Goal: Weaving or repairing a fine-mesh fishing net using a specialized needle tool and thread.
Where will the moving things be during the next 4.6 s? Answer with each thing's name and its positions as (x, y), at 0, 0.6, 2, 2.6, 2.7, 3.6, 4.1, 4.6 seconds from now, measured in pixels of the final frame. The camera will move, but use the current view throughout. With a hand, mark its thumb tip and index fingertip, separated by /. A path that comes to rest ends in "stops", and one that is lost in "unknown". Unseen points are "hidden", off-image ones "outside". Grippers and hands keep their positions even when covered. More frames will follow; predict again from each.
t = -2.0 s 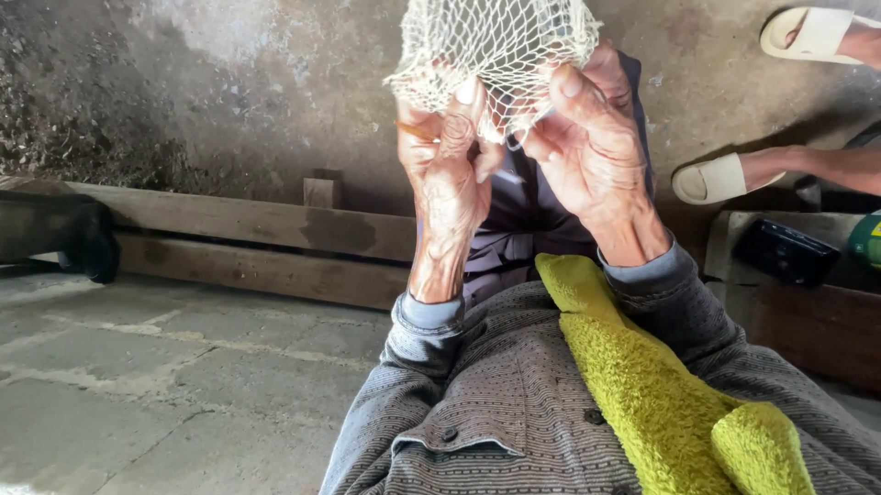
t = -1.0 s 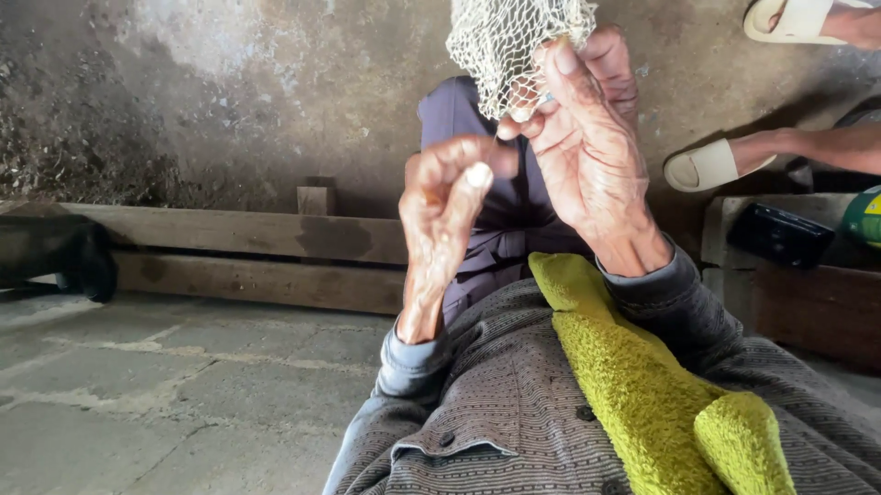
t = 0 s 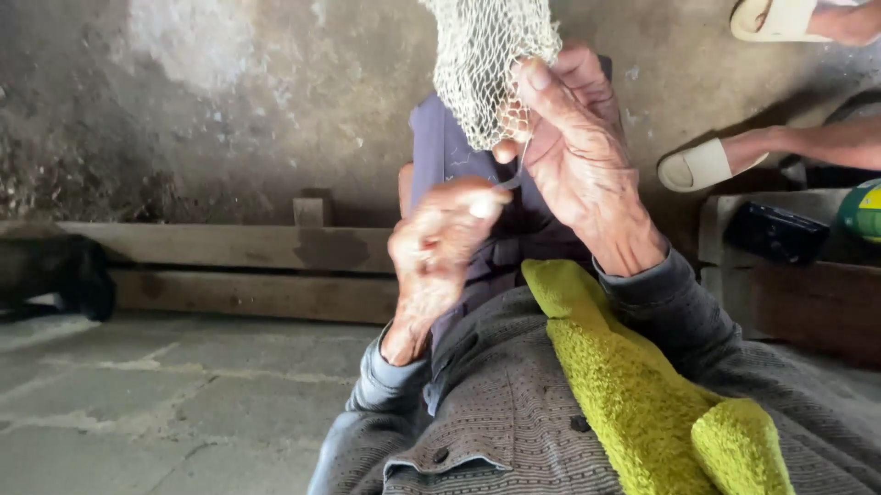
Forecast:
white mesh fishing net: (490, 66) (489, 65) (522, 3) outside (501, 4) outside outside outside
thin netting needle with thread: (501, 186) (487, 174) (550, 151) hidden hidden (550, 127) (561, 121) (558, 137)
small yellow-handled scissors: hidden hidden hidden hidden hidden hidden (376, 200) (413, 192)
left hand: (445, 290)/(517, 215) (473, 279)/(525, 218) (423, 279)/(408, 265) (430, 295)/(411, 268) (428, 302)/(422, 280) (404, 221)/(406, 211) (367, 209)/(365, 202) (400, 220)/(407, 208)
right hand: (530, 65)/(545, 71) (517, 69)/(531, 63) (576, 11)/outside (562, 20)/outside (563, 16)/outside outside (585, 1)/outside (578, 16)/(572, 2)

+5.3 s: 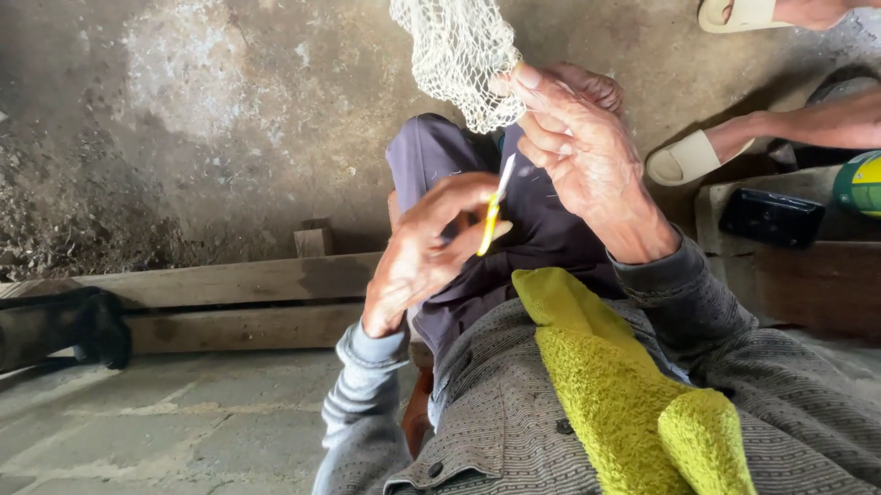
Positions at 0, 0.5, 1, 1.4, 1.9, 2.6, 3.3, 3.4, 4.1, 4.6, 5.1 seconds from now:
white mesh fishing net: (460, 58) (475, 63) (476, 66) (486, 70) (494, 66) (497, 63) (500, 64) (501, 62) (494, 74) (496, 69) (499, 42)
thin netting needle with thread: (527, 170) (518, 187) (509, 203) (517, 200) (528, 197) (525, 200) (528, 196) (529, 195) hidden hidden (553, 177)
small yellow-handled scissors: (496, 203) (513, 163) (516, 159) (522, 161) (522, 162) (535, 153) (534, 151) (534, 150) (540, 160) (548, 163) (397, 268)
left hand: (499, 232)/(497, 195) (513, 189)/(513, 151) (513, 179)/(519, 143) (522, 182)/(525, 140) (522, 185)/(527, 136) (530, 177)/(538, 134) (525, 171)/(535, 134) (524, 172)/(533, 133) (522, 176)/(525, 154) (528, 183)/(541, 149) (396, 275)/(395, 260)
right hand: (523, 85)/(512, 75) (533, 77)/(524, 73) (537, 78)/(523, 74) (541, 77)/(532, 77) (559, 70)/(554, 79) (562, 74)/(546, 71) (566, 67)/(541, 79) (566, 66)/(542, 77) (547, 83)/(545, 73) (554, 81)/(545, 81) (564, 50)/(563, 52)

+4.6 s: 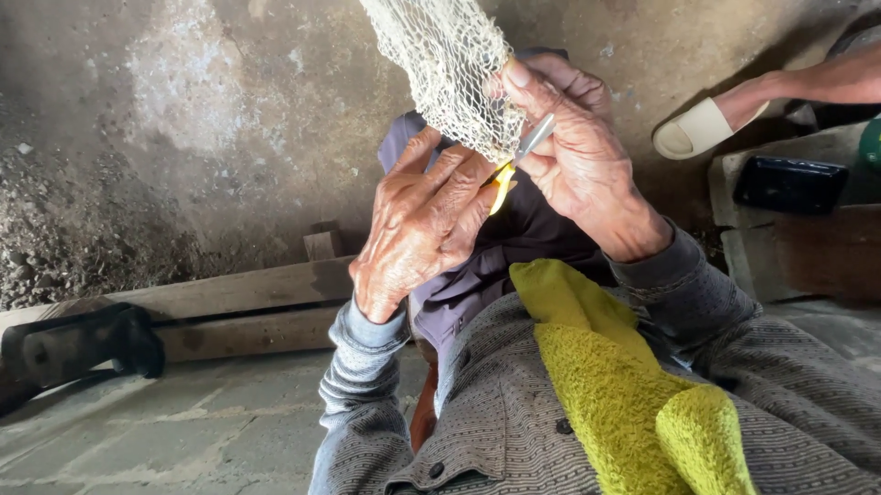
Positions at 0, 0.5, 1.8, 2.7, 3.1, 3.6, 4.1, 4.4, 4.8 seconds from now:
white mesh fishing net: (454, 71) (452, 45) (421, 45) (432, 28) (392, 61) (339, 103) (350, 55) (354, 61) (362, 73)
thin netting needle with thread: hidden (522, 177) (485, 155) (490, 182) (423, 182) (407, 230) (384, 219) (387, 203) (397, 212)
small yellow-handled scissors: (512, 165) (399, 269) hidden hidden hidden hidden hidden hidden hidden
left hand: (495, 186)/(502, 151) (398, 276)/(396, 260) (393, 224)/(389, 206) (470, 203)/(484, 223) (363, 112)/(409, 103) (355, 193)/(374, 191) (296, 184)/(282, 161) (303, 171)/(275, 139) (310, 172)/(348, 119)
right hand: (514, 78)/(506, 79) (518, 47)/(517, 49) (494, 55)/(486, 48) (510, 51)/(505, 44) (450, 108)/(437, 101) (372, 72)/(321, 83) (526, 45)/(515, 21) (500, 54)/(484, 34) (488, 61)/(471, 42)

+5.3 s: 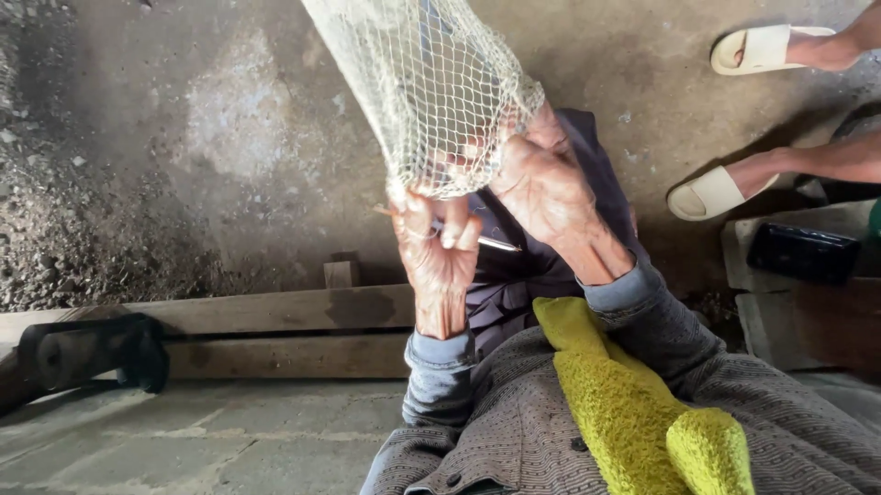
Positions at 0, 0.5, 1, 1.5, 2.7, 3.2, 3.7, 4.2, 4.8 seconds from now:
white mesh fishing net: (434, 94) (402, 90) (450, 113) (450, 115) (476, 86) (442, 101) (472, 94) (473, 76) (523, 63)
thin netting needle with thread: (457, 232) (396, 242) (425, 206) (432, 223) (442, 197) (408, 195) (465, 206) (424, 202) (425, 226)
left hand: (414, 195)/(415, 176) (322, 214)/(328, 198) (389, 170)/(398, 155) (394, 184)/(409, 168) (428, 132)/(434, 138) (389, 143)/(389, 120) (475, 158)/(468, 169) (436, 151)/(432, 146) (469, 171)/(468, 167)
right hand: (520, 131)/(516, 103) (545, 39)/(528, 14) (539, 95)/(525, 83) (623, 72)/(607, 57) (578, 93)/(575, 83) (521, 133)/(524, 88) (519, 95)/(509, 68) (554, 61)/outside (527, 53)/(546, 6)

